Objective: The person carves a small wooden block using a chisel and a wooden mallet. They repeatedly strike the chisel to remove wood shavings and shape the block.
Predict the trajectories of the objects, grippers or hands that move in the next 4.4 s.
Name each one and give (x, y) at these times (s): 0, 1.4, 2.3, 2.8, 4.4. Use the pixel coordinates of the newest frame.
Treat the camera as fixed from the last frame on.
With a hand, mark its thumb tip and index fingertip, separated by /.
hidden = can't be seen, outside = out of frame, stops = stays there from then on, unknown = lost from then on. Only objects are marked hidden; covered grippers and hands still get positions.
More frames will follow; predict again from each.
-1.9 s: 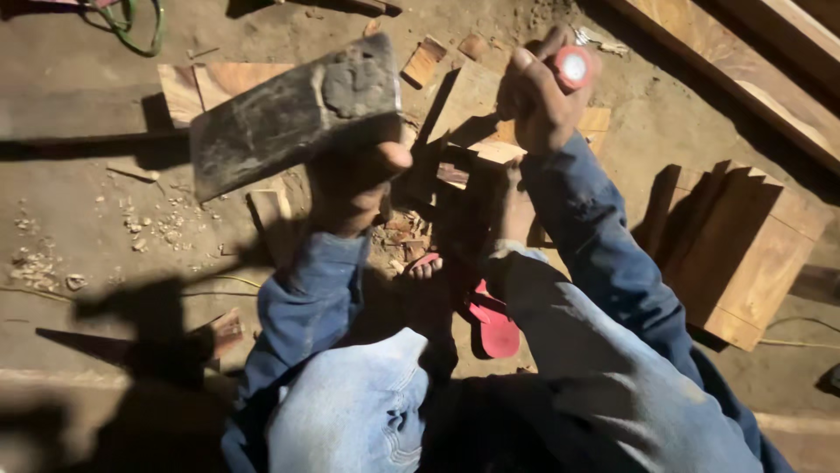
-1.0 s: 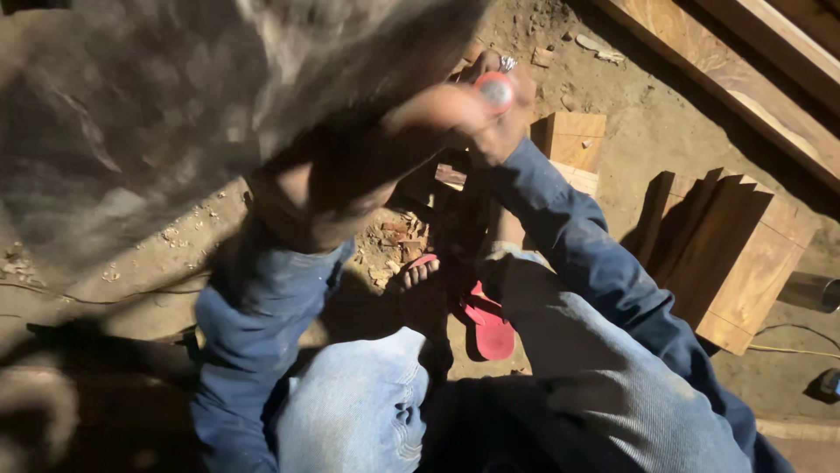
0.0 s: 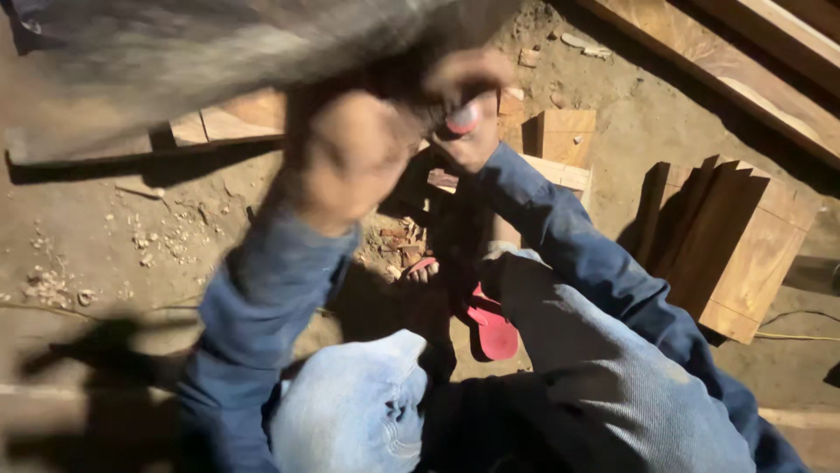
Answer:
steel-headed adze with wooden handle: (236, 59) (252, 157) (264, 157) (274, 156) (423, 109)
chisel with red handle: (461, 118) (474, 146) (531, 72) (507, 77) hidden
left hand: (420, 124)/(450, 107) (334, 171)/(330, 124) (367, 167)/(329, 123) (302, 152)/(350, 130) (492, 166)/(498, 160)
right hand: (426, 125)/(441, 95) (429, 151)/(449, 154) (478, 75)/(494, 85) (452, 90)/(477, 89) (435, 153)/(439, 130)

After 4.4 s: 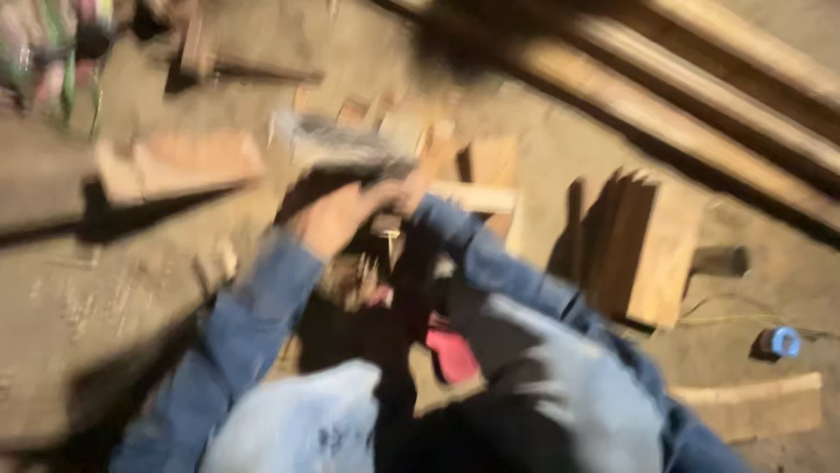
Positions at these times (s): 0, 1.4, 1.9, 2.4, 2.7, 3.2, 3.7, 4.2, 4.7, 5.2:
steel-headed adze with wooden handle: (344, 145) (155, 170) (167, 170) (176, 163) (199, 151) (206, 150) (215, 154) (279, 167) (307, 132) (327, 143)
chisel with red handle: hidden (405, 133) (419, 116) (434, 116) (476, 102) (469, 108) (446, 122) hidden hidden hidden
left hand: (411, 189)/(419, 184) (245, 164)/(235, 128) (270, 160)/(261, 154) (284, 155)/(267, 155) (304, 168)/(259, 111) (313, 164)/(287, 122) (319, 170)/(292, 133) (380, 207)/(384, 165) (407, 178)/(412, 129) (409, 185)/(398, 148)
right hand: (371, 186)/(373, 165) (364, 142)/(379, 144) (379, 121)/(395, 126) (395, 117)/(406, 123) (434, 103)/(447, 109) (436, 108)/(446, 111) (406, 123)/(421, 133) (408, 193)/(423, 181) (385, 177)/(391, 155) (375, 169)/(371, 135)

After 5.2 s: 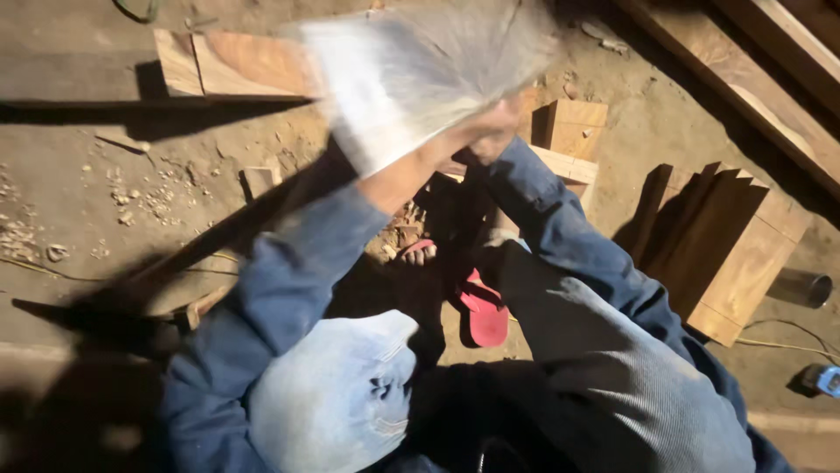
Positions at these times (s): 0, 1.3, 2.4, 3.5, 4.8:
steel-headed adze with wooden handle: (420, 81) (260, 93) (233, 95) outside (254, 42)
chisel with red handle: hidden (413, 160) (517, 56) (467, 90) (465, 80)
left hand: (502, 150)/(497, 103) (368, 115)/(345, 63) (287, 95)/(295, 70) (330, 60)/outside (371, 69)/(359, 48)
right hand: (448, 120)/(450, 81) (412, 173)/(423, 163) (466, 53)/(492, 63) (421, 112)/(451, 100) (415, 112)/(424, 94)

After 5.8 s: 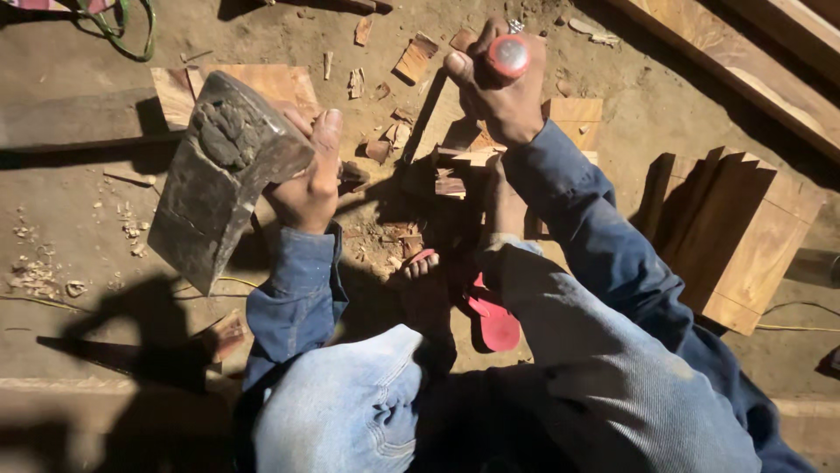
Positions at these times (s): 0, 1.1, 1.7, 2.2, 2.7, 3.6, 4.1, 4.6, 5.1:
steel-headed adze with wooden handle: (226, 171) (246, 114) (248, 91) (333, 106) (244, 153) (250, 152) (228, 168) (183, 201) (326, 90)
chisel with red handle: (508, 55) (456, 83) (448, 103) (479, 28) (499, 46) (468, 68) (460, 90) (451, 103) (457, 110)
left hand: (330, 118)/(309, 125) (208, 70)/(151, 27) outside (406, 143)/(413, 119) (360, 140)/(359, 120) (371, 127)/(356, 138) unknown
right hand: (448, 57)/(476, 73) (412, 105)/(442, 100) (417, 129)/(436, 112) (445, 49)/(458, 51) (442, 51)/(464, 62) (419, 79)/(444, 81) (417, 105)/(441, 102) (410, 123)/(439, 111) (420, 131)/(423, 105)

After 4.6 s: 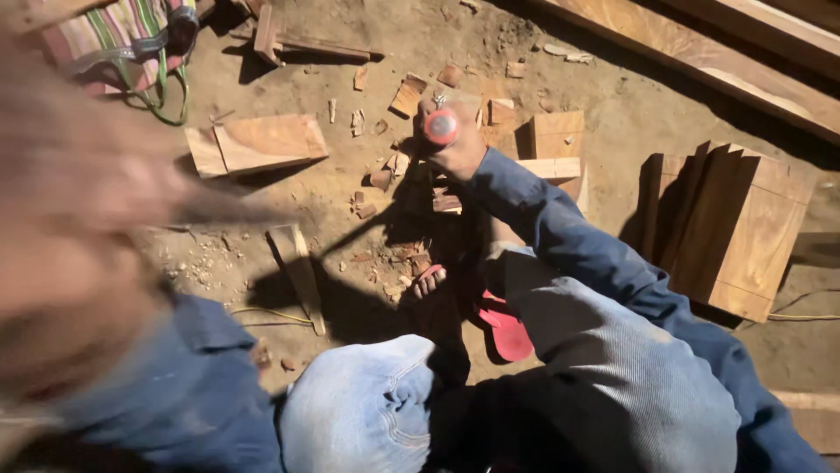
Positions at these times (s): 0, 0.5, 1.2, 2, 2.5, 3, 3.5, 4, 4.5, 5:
steel-headed adze with wooden handle: (203, 208) (325, 125) (331, 129) (267, 191) (269, 193) (272, 198) (276, 126) (292, 168) (330, 127) (269, 170)
chisel with red handle: (440, 126) (445, 132) (445, 145) (472, 100) (444, 87) (446, 91) (450, 124) (445, 139) (451, 112) (486, 92)
left hand: (206, 166)/(177, 112) (374, 192)/(354, 195) (385, 169)/(369, 152) (359, 157)/(351, 153) (365, 161)/(359, 146) (366, 169)/(356, 151) (262, 139)/(275, 136) (249, 127)/(280, 120) (397, 169)/(391, 169) (367, 155)/(366, 149)
right hand: (404, 148)/(429, 135) (414, 154)/(415, 131) (422, 164)/(426, 146) (430, 112)/(444, 90) (402, 102)/(431, 106) (403, 111)/(430, 107) (414, 143)/(441, 130) (423, 161)/(439, 147) (433, 137)/(437, 123) (434, 102)/(454, 108)

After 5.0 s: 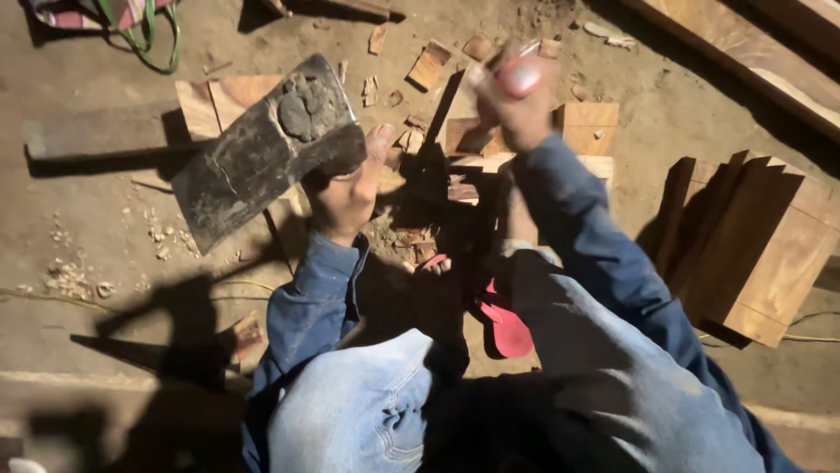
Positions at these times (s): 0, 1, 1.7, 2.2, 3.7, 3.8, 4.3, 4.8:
steel-headed adze with wooden handle: (269, 147) (263, 146) (262, 148) (171, 91) (387, 89) (342, 75) (393, 103) (251, 155)
chisel with red handle: (521, 78) (513, 61) (491, 78) (488, 88) (470, 123) (466, 116) (469, 126) (506, 108)
left hand: (381, 138)/(380, 131) (380, 142)/(381, 127) (376, 147)/(379, 129) (289, 132)/(317, 82) (407, 152)/(385, 155) (399, 130)/(377, 114) (408, 166)/(387, 159) (357, 121)/(347, 115)
right hand: (461, 83)/(482, 93) (455, 65)/(475, 73) (435, 87)/(468, 88) (436, 101)/(468, 100) (449, 144)/(441, 109) (445, 136)/(442, 109) (447, 143)/(442, 109) (464, 116)/(477, 119)

